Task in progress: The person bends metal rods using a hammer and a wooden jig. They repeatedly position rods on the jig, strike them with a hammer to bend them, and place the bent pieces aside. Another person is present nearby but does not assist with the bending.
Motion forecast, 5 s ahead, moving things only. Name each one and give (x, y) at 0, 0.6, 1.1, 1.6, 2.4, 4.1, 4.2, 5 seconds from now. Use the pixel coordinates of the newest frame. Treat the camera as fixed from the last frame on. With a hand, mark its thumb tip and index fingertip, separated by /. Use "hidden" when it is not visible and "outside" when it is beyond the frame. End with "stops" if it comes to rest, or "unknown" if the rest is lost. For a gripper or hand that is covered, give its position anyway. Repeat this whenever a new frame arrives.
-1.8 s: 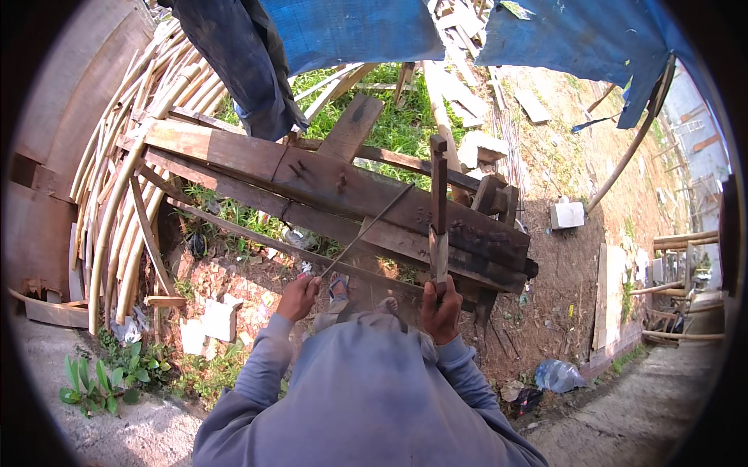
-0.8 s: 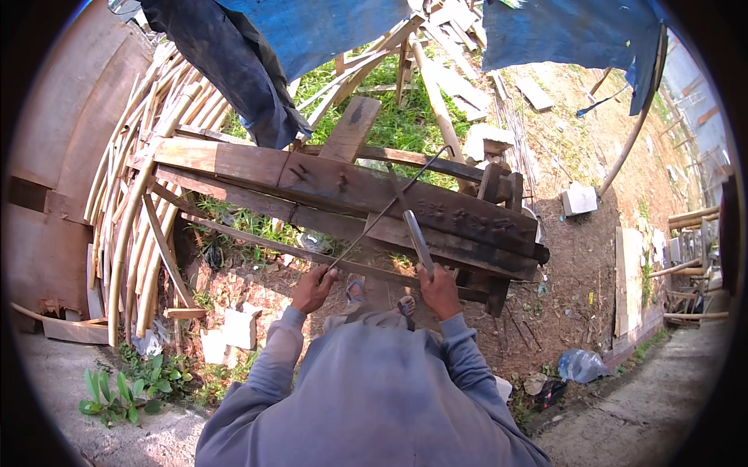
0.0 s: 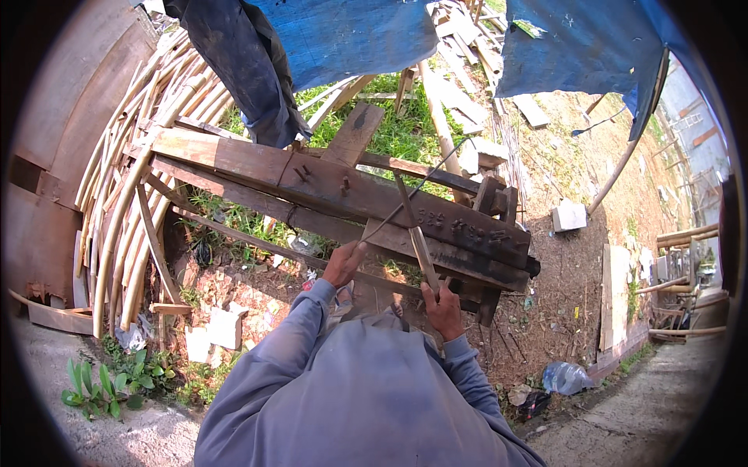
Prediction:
thin metal rod with bent ends: (415, 191) (415, 192) (415, 184) (416, 184) (404, 183) (296, 230) (366, 218) (357, 221)
metal bending bar with pale handle: (417, 237) (414, 247) (411, 239) (410, 239) (467, 213) (411, 243) (411, 245) (429, 255)
left hand: (365, 242)/(359, 253) (354, 245)/(351, 249) (373, 223)/(376, 233) (374, 222)/(375, 228) (371, 230)/(371, 236) (305, 299)/(304, 316) stops
right hand: (425, 286)/(433, 292) (420, 293)/(429, 303) (416, 285)/(427, 293) (420, 282)/(432, 288) (441, 283)/(443, 287) (422, 287)/(433, 294) (422, 291)/(433, 298) (438, 307)/(443, 311)

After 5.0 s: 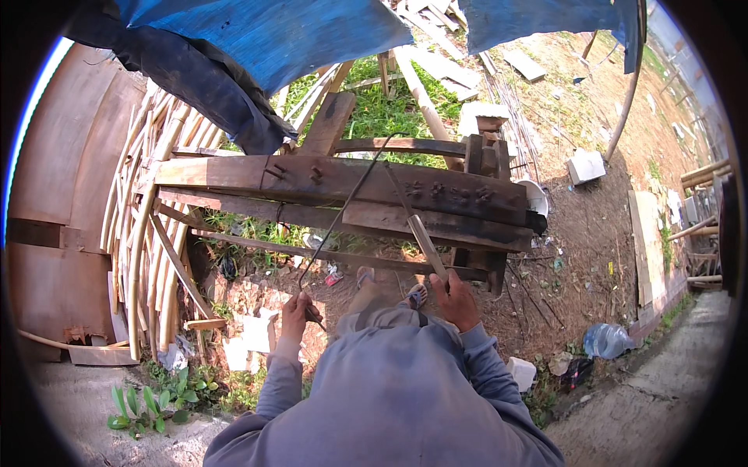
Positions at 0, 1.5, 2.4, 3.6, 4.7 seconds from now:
thin metal rod with bent ends: (345, 207) (474, 141) hidden hidden hidden
metal bending bar with pale handle: (417, 226) (447, 381) (462, 381) (477, 360) (505, 393)
left hand: (303, 293)/(310, 302) (297, 131)/(303, 143) (420, 183)/(404, 192) (567, 296)/(559, 291) (506, 296)/(494, 296)
right hand: (433, 280)/(443, 284) (424, 384)/(409, 383) (449, 389)/(438, 395) (452, 395)/(437, 406) (490, 403)/(486, 407)

